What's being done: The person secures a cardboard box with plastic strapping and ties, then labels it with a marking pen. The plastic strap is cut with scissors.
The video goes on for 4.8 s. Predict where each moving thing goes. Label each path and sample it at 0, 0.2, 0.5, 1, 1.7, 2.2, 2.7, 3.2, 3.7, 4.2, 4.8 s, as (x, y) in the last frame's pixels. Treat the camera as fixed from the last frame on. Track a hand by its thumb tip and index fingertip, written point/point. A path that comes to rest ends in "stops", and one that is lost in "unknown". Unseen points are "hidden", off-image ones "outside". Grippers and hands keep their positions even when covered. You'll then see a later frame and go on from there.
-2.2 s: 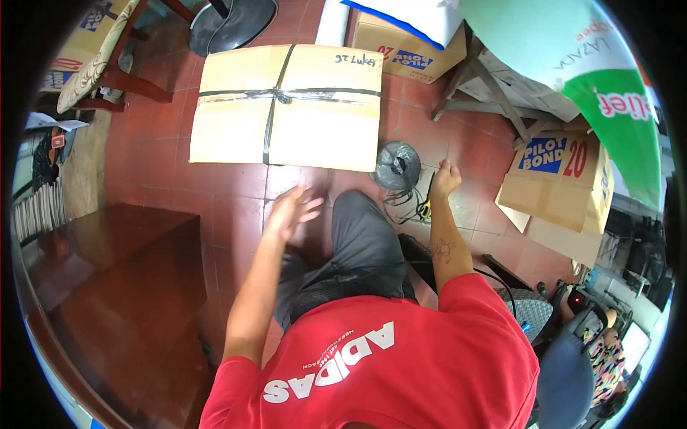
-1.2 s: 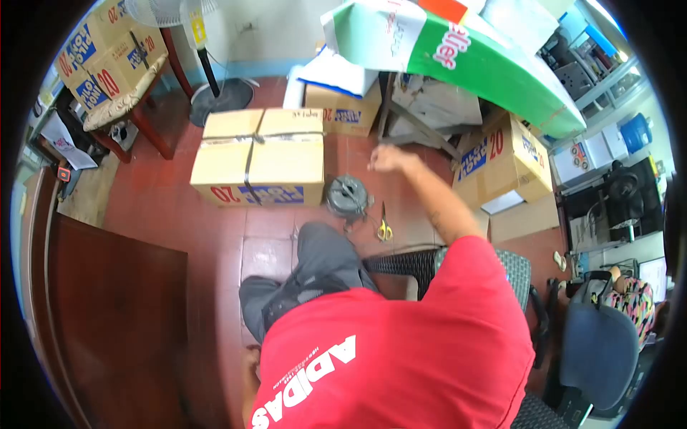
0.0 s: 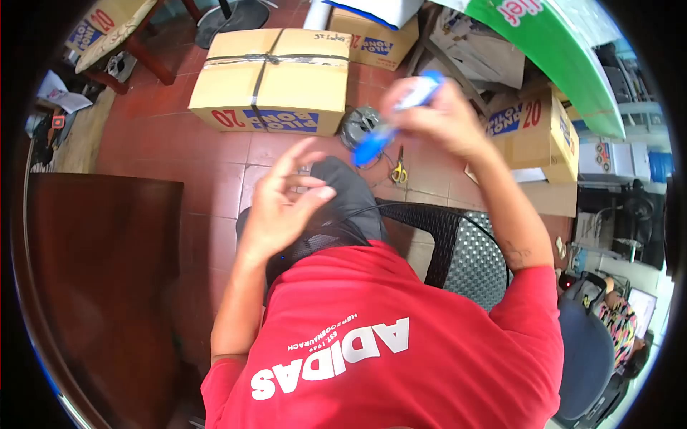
blue marker pen: (403, 113) (281, 106) (288, 99) (291, 72) (338, 39) (359, 47) (346, 46) (351, 43) (355, 46) (281, 71) (259, 106)
blue marker cap: (368, 150) (268, 165) (267, 145) (280, 98) (278, 109) (279, 113) (278, 115) (277, 116) (277, 118) (246, 101) (233, 135)
left hand: (318, 184)/(311, 150) (284, 169)/(292, 162) (261, 170)/(263, 200) (287, 98)/(285, 110) (280, 109)/(272, 112) (280, 113)/(273, 118) (282, 114)/(274, 121) unknown
right hand: (401, 119)/(399, 116) (255, 124)/(262, 128) (298, 48)/(303, 61) (272, 65)/(282, 78) (327, 33)/(332, 33) (349, 41)/(354, 43) (338, 42)/(343, 40) (345, 40)/(350, 38) (352, 40)/(354, 42) (271, 72)/(272, 72) (242, 117)/(249, 111)

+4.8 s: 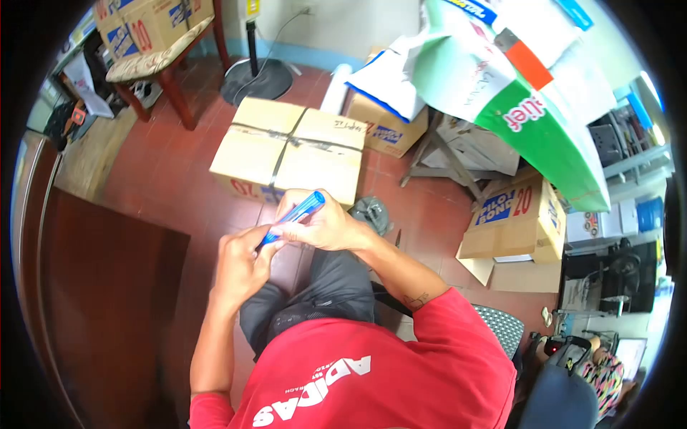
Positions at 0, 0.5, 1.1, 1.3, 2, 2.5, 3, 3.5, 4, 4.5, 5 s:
blue marker pen: (293, 217) (505, 45) hidden hidden hidden hidden hidden hidden hidden hidden hidden
yellow-handled scissors: (398, 239) (398, 239) (398, 239) (398, 239) (398, 239) (398, 239) (393, 261) (408, 244) (398, 219) hidden hidden
roll of gray plastic strapping: (370, 217) (370, 217) (370, 217) (370, 217) (370, 217) (370, 217) (370, 217) (370, 217) (373, 209) (380, 162) (384, 164)
left hand: (278, 244)/(278, 228) (50, 259)/(40, 240) unknown
right hand: (279, 226)/(285, 220) (492, 38)/(494, 32) (487, 63)/(480, 49) (435, 223)/(427, 202) (441, 303)/(444, 301) (429, 294)/(437, 293) (390, 253)/(402, 248) (400, 234)/(400, 235) (384, 210)/(392, 216) (388, 161)/(403, 160) (399, 169)/(417, 174)

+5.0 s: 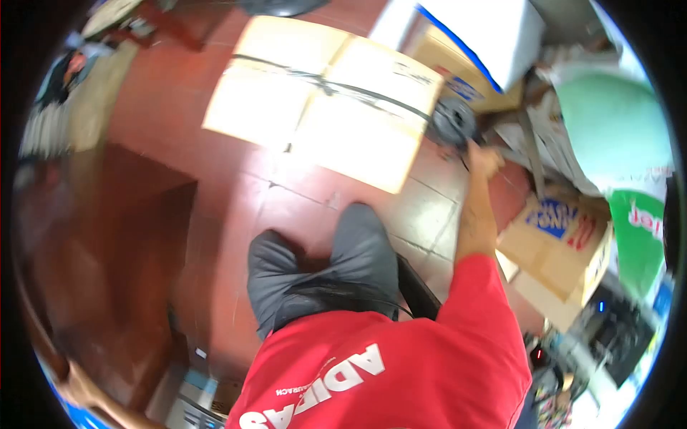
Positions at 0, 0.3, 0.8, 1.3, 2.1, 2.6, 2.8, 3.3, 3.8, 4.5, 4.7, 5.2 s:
black woven plastic stool: (416, 290) (416, 290) (416, 290) (416, 290) (416, 290) (416, 290) (416, 290) (416, 290) (416, 290) (416, 290) (416, 290) (451, 383)
right hand: (467, 139)/(487, 151) (486, 173)/(489, 170) (177, 368)/(152, 335) (176, 374)/(154, 346) (319, 244)/(323, 226) (284, 308)/(282, 277) outside outside unknown

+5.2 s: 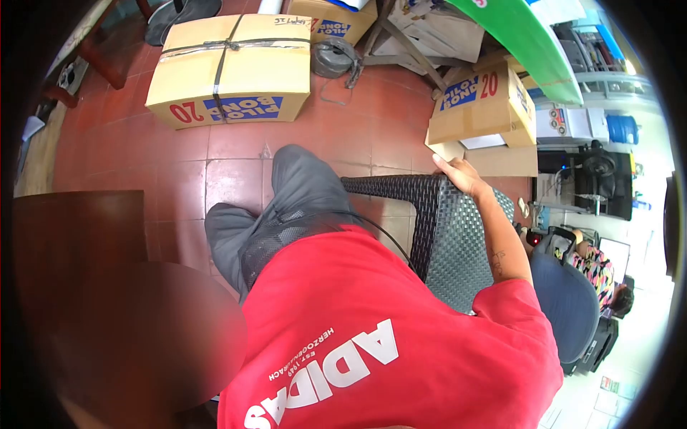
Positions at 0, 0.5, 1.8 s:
black woven plastic stool: (464, 241) (462, 199) (472, 97)
right hand: (433, 159)/(442, 177) (421, 112)/(434, 130) (416, 82)/(421, 88)

